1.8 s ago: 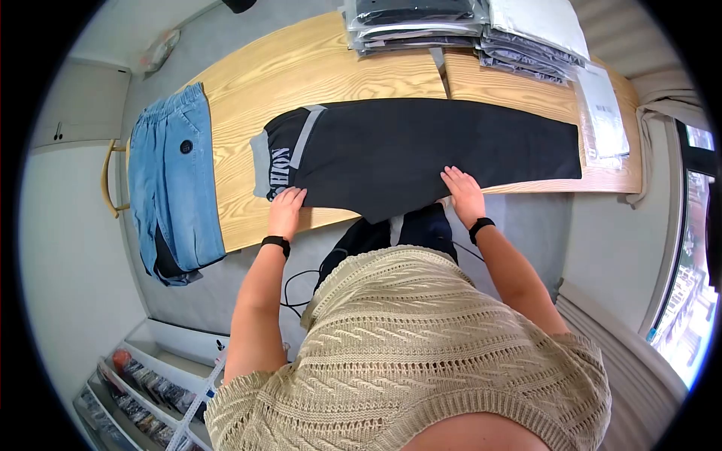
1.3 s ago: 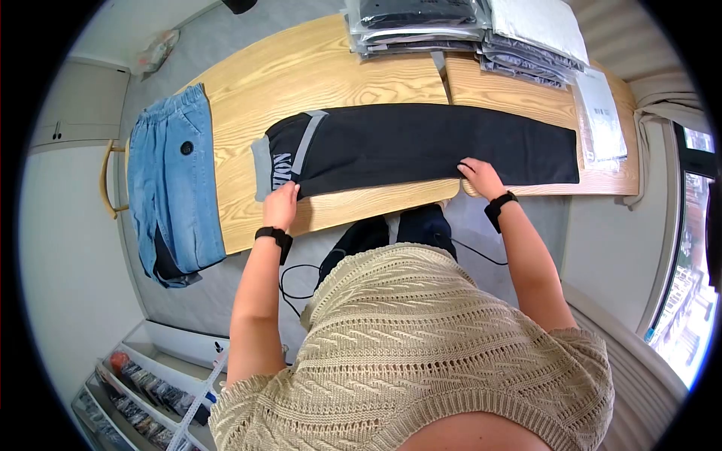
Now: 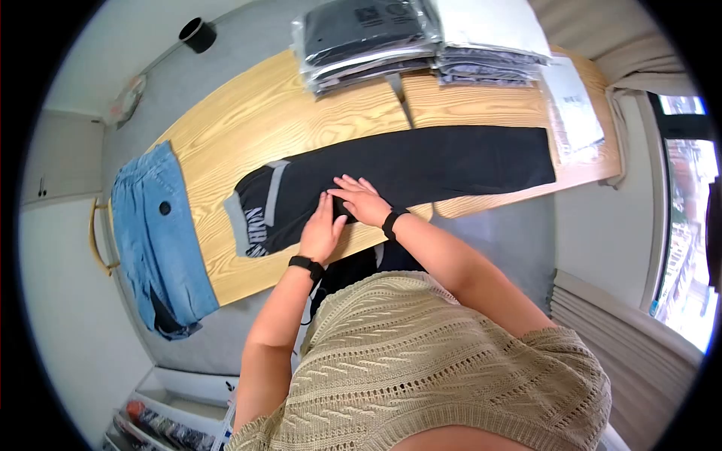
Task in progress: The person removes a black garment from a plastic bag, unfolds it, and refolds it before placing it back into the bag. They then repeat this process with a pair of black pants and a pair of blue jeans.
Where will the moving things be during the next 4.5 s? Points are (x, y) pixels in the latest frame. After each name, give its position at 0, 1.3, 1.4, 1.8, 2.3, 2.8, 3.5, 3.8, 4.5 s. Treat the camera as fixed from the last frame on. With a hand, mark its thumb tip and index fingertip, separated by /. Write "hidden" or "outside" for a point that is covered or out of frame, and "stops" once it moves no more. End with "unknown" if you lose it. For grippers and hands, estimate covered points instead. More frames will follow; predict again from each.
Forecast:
black pants with gray waistband and lettering: (389, 171) (431, 165) (429, 167) (403, 174) (347, 190) (342, 187) (324, 181) (319, 196) (319, 194)
left hand: (343, 215)/(330, 193) (358, 204)/(343, 191) (358, 205)/(343, 191) (357, 208)/(342, 191) (306, 185)/(332, 194) (319, 181)/(329, 180) (246, 206)/(256, 195) (242, 221)/(246, 229) (243, 228)/(242, 231)
right hand: (346, 202)/(332, 189) (540, 157)/(544, 154) (544, 153)/(549, 151) (554, 132)/(549, 133) (328, 218)/(324, 197) (345, 236)/(335, 212) (343, 210)/(346, 196) (347, 210)/(351, 196) (352, 214)/(354, 206)

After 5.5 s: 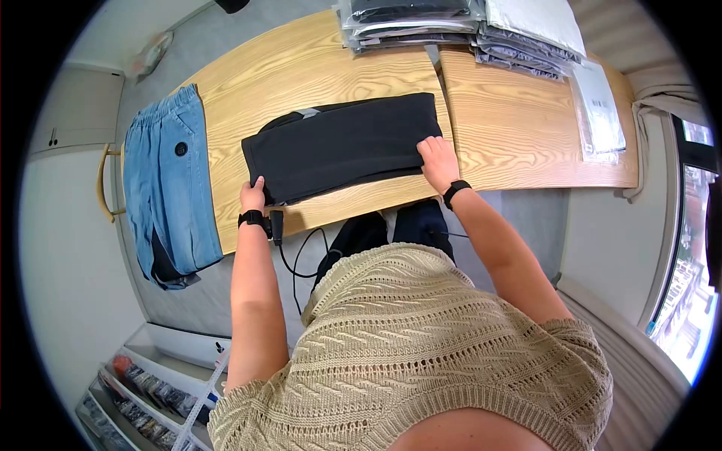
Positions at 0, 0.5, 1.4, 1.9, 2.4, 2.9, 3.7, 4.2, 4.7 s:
black pants with gray waistband and lettering: (344, 147) (345, 143) (344, 144) (345, 146) (377, 125) (385, 129) (344, 147) (344, 140) (411, 124)
left hand: (259, 172)/(256, 178) (260, 173)/(257, 178) (266, 174)/(257, 178) (263, 174)/(262, 177) (343, 122)/(340, 111) (437, 139)/(425, 121) (268, 183)/(255, 185) (336, 136)/(325, 131) (382, 171)/(388, 160)
right hand: (425, 155)/(421, 147) (432, 150)/(432, 145) (369, 175)/(359, 150) unknown

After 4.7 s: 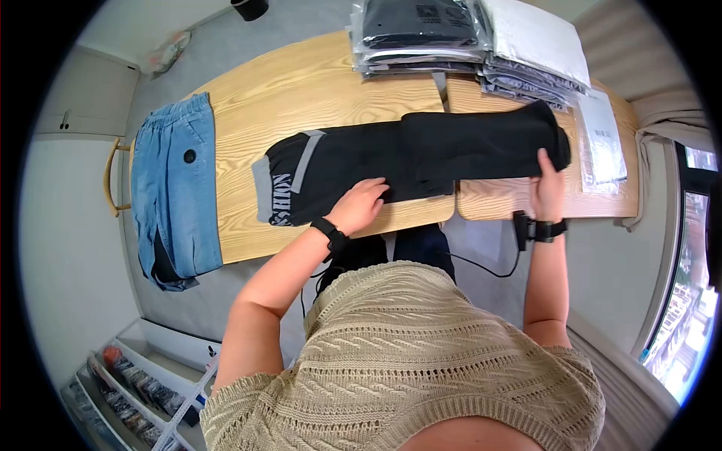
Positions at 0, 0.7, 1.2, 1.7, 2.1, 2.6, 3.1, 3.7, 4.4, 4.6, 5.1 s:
black pants with gray waistband and lettering: (412, 154) (441, 163) (448, 158) (393, 160) (387, 161) (389, 161) (395, 165) (400, 163) (387, 164) (383, 163) (380, 162)
left hand: (381, 199)/(388, 188) (384, 203)/(395, 171) (382, 203)/(395, 170) (380, 205)/(396, 173) (380, 207)/(389, 178) (381, 206)/(390, 179) (377, 204)/(390, 174) (379, 205)/(392, 172) (333, 184)/(328, 159) (276, 194)/(252, 193) (263, 189)/(264, 187)
right hand: (543, 147)/(546, 132) (569, 176)/(565, 173) (579, 161)/(572, 158) (423, 185)/(414, 158) (415, 191)/(402, 167) (422, 190)/(414, 162) (470, 175)/(476, 155) (481, 126)/(489, 117) (398, 204)/(393, 179) (393, 203)/(387, 179) (382, 200)/(379, 174)

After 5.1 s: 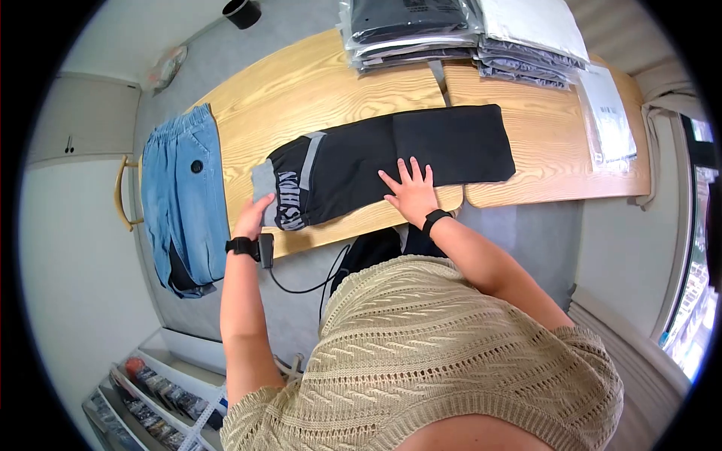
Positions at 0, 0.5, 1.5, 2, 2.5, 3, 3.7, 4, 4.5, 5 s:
black pants with gray waistband and lettering: (384, 156) (453, 127) (448, 144) (446, 143) (456, 142) (446, 141) (446, 141) (446, 141) (447, 147) (486, 148)
clear plastic bag: (605, 117) (605, 117) (605, 117) (610, 114) (606, 111) (558, 151) (368, 165) (330, 160) (326, 155) (314, 156)
left hand: (269, 192)/(271, 190) (502, 117)/(493, 116) (423, 198)/(444, 178) (434, 191)/(444, 173) (457, 170)/(464, 145) (566, 142)/(557, 134) (308, 166)/(317, 157) (276, 167)/(284, 163) (285, 179)/(270, 169) (440, 161)/(428, 149)
right hand: (388, 193)/(383, 168) (408, 194)/(407, 190) (490, 174)/(492, 150) (595, 145)/(599, 144) (594, 133)/(593, 131) (554, 190)/(555, 191) (381, 220)/(377, 210) (436, 170)/(433, 163) (482, 145)/(511, 134) (529, 146)/(522, 140)

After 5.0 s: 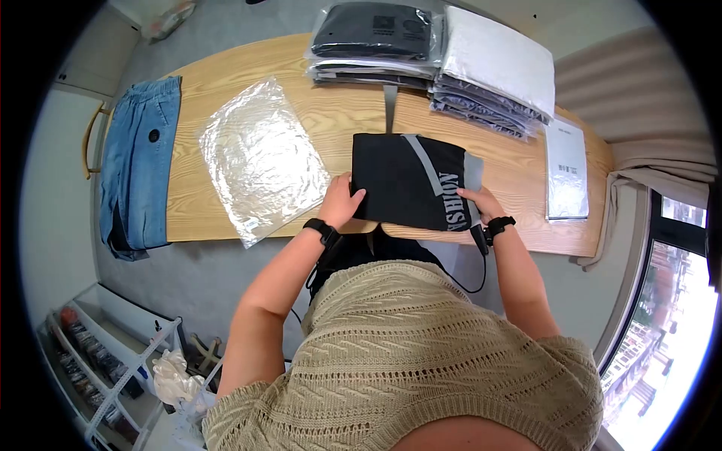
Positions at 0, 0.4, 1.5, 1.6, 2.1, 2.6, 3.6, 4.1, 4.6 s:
black pants with gray waistband and lettering: (415, 180) (405, 178) (272, 198) (278, 194) (284, 182) (296, 180) (385, 157) (382, 162) (323, 201)
clear plastic bag: (263, 160) (263, 160) (263, 160) (263, 160) (263, 160) (263, 160) (262, 159) (265, 146) (262, 140)
left hand: (358, 185)/(351, 171) (360, 185)/(350, 174) (246, 225)/(236, 213) (255, 218)/(237, 206) (291, 204)/(264, 183) (310, 231)/(306, 205) (268, 231)/(267, 225) (278, 205)/(282, 188) (265, 205)/(260, 170)
right hand: (457, 188)/(454, 180) (454, 182)/(451, 165) (305, 177)/(316, 160) (302, 180)/(315, 161) (299, 192)/(284, 172) (300, 188)/(302, 171) (391, 167)/(395, 150) (388, 178)/(393, 155) (342, 213)/(330, 192)

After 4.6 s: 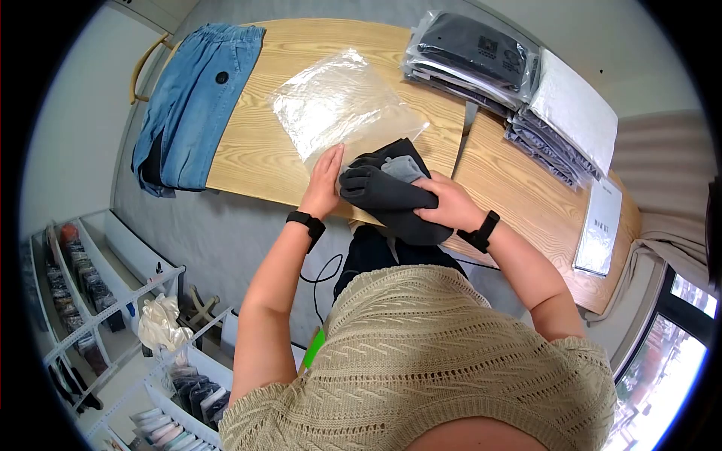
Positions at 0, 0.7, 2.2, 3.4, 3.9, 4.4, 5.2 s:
black pants with gray waistband and lettering: (395, 192) (403, 187) (383, 144) (334, 149) (348, 152) (349, 155) (334, 160)
clear plastic bag: (344, 115) (332, 125) (389, 85) (319, 141) (328, 142) (333, 143) (313, 148)
left hand: (334, 179)/(343, 142) (349, 192)/(370, 155) (346, 169)/(352, 135) (324, 208)/(309, 188) (329, 218)/(313, 189) (328, 221)/(318, 191) (310, 218)/(294, 195)
right hand: (419, 209)/(413, 185) (419, 193)/(411, 174) (404, 158)/(407, 132) (353, 149)/(355, 133) (375, 181)/(363, 161) (332, 198)/(320, 164) (365, 205)/(366, 183)

